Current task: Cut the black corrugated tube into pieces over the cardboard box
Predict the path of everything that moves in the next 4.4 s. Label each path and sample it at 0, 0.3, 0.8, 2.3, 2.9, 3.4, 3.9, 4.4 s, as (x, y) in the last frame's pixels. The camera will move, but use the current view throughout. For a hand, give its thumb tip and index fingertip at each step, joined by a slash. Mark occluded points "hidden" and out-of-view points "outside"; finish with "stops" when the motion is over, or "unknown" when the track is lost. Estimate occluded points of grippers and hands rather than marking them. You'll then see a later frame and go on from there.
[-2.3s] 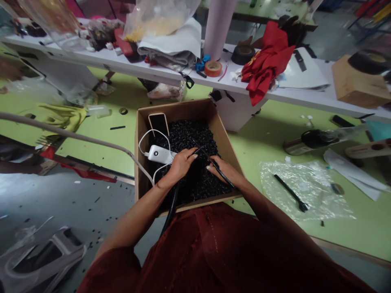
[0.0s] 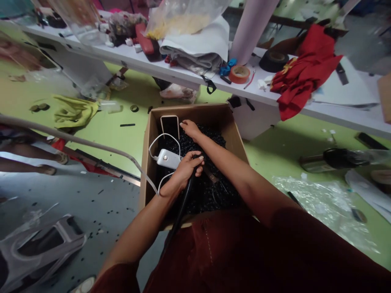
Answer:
smartphone in a pale case: (170, 129) (170, 129) (183, 120) (203, 154) (205, 155) (206, 157) stops
left hand: (206, 157)/(201, 155) (206, 157)/(205, 152) (198, 155)/(200, 150) (192, 146)/(197, 153) (195, 147)/(201, 149) (198, 148)/(200, 156) stops
right hand: (180, 123)/(179, 124) (176, 120)/(175, 124) (190, 110)/(188, 111) (217, 162)/(212, 151) (217, 163)/(214, 149) (220, 163)/(216, 150) (222, 164)/(215, 148) (212, 172)/(205, 157)

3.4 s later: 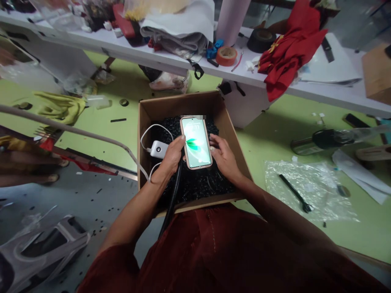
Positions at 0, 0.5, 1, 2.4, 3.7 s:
right hand: (211, 149)/(207, 137) (212, 149)/(206, 135) (203, 157)/(196, 144) (203, 161)/(199, 150) (217, 136)/(210, 136)

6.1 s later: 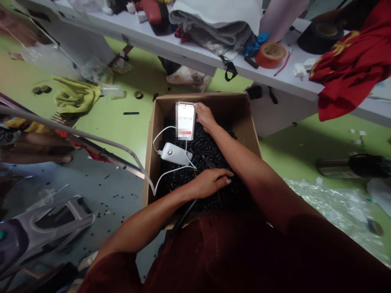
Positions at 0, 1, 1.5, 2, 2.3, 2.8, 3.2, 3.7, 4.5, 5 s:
black corrugated tube: (191, 208) (191, 206) (195, 204) (192, 213) (196, 212) (197, 209) (199, 207) (195, 204) (192, 199) (192, 196)
large black-handled scissors: hidden hidden hidden hidden hidden hidden hidden (224, 179) (238, 162) (232, 161)
left hand: (230, 180)/(235, 176) (230, 179)/(234, 175) (217, 156)/(221, 160) unknown
right hand: (194, 102)/(191, 109) (188, 102)/(188, 111) (216, 153)/(224, 166) (198, 197)/(198, 193) (207, 192)/(208, 192) (223, 191)/(220, 184) (226, 190)/(222, 173) (227, 189)/(224, 170) (233, 169)/(232, 163) (228, 168)/(223, 166)

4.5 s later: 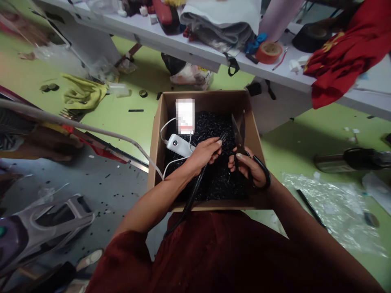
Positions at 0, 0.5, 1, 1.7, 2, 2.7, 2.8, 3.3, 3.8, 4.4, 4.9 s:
large black-handled scissors: (241, 150) (235, 149) (226, 164) (241, 157) (246, 150) (242, 151) (241, 151) (241, 151) (242, 150) (241, 149) (236, 155)
left hand: (223, 141)/(227, 144) (223, 139)/(225, 130) (222, 138)/(225, 136) (213, 132)/(215, 130) (220, 137)/(222, 131) (222, 141)/(225, 131) (222, 141)/(225, 131) (223, 142)/(225, 132) (224, 141)/(226, 140) (219, 142)/(223, 145) (221, 141)/(221, 142)
right hand: (235, 156)/(234, 151) (231, 155)/(226, 155) (227, 169)/(224, 173) (244, 165)/(234, 166) (247, 156)/(236, 153) (239, 155)/(233, 159) (238, 155)/(233, 161) (235, 155)/(231, 156) (239, 154)/(234, 156) (237, 156)/(232, 152) (229, 164)/(227, 152)

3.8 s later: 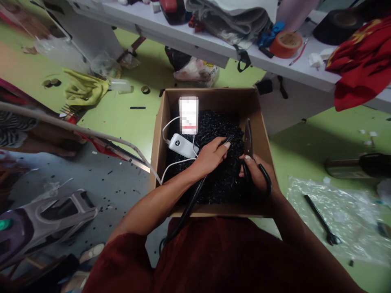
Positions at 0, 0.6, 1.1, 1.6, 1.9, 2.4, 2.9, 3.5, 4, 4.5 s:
black corrugated tube: (199, 186) (198, 186) (196, 184) (195, 187) (194, 188) (193, 190) (192, 192) (190, 192) (189, 192) (193, 188)
large black-handled scissors: (249, 154) (248, 153) (242, 159) (240, 162) (239, 162) (240, 162) (237, 163) (233, 165) (232, 166) (246, 155)
left hand: (230, 144)/(232, 142) (225, 145)/(229, 147) (227, 144)/(226, 145) (230, 148)/(230, 150) (230, 150)/(229, 154) (231, 151)/(229, 157) (229, 152)/(226, 158) (224, 154)/(221, 160) (221, 156)/(218, 162) (229, 158)/(230, 157)
right hand: (246, 158)/(240, 160) (244, 160)/(238, 155) (235, 168)/(232, 155) (235, 172)/(231, 158) (234, 173)/(229, 159) (235, 169)/(230, 164) (235, 171)/(232, 169) (233, 172)/(232, 174) (233, 173)/(231, 175) (238, 162)/(237, 160)

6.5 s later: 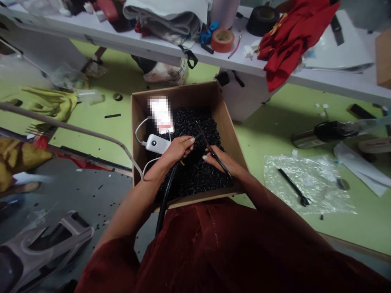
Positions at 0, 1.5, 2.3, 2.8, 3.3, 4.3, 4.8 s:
left hand: (196, 139)/(193, 147) (191, 140)/(193, 143) (193, 134)/(195, 132) (194, 138)/(196, 135) (193, 142)/(197, 140) (195, 146)/(197, 151) (194, 146)/(194, 153)
right hand: (203, 158)/(205, 151) (206, 155)/(207, 155) (207, 153)/(208, 153) (206, 154)/(206, 156) (206, 158)/(205, 156) (208, 158)/(210, 160) (210, 158)/(211, 159)

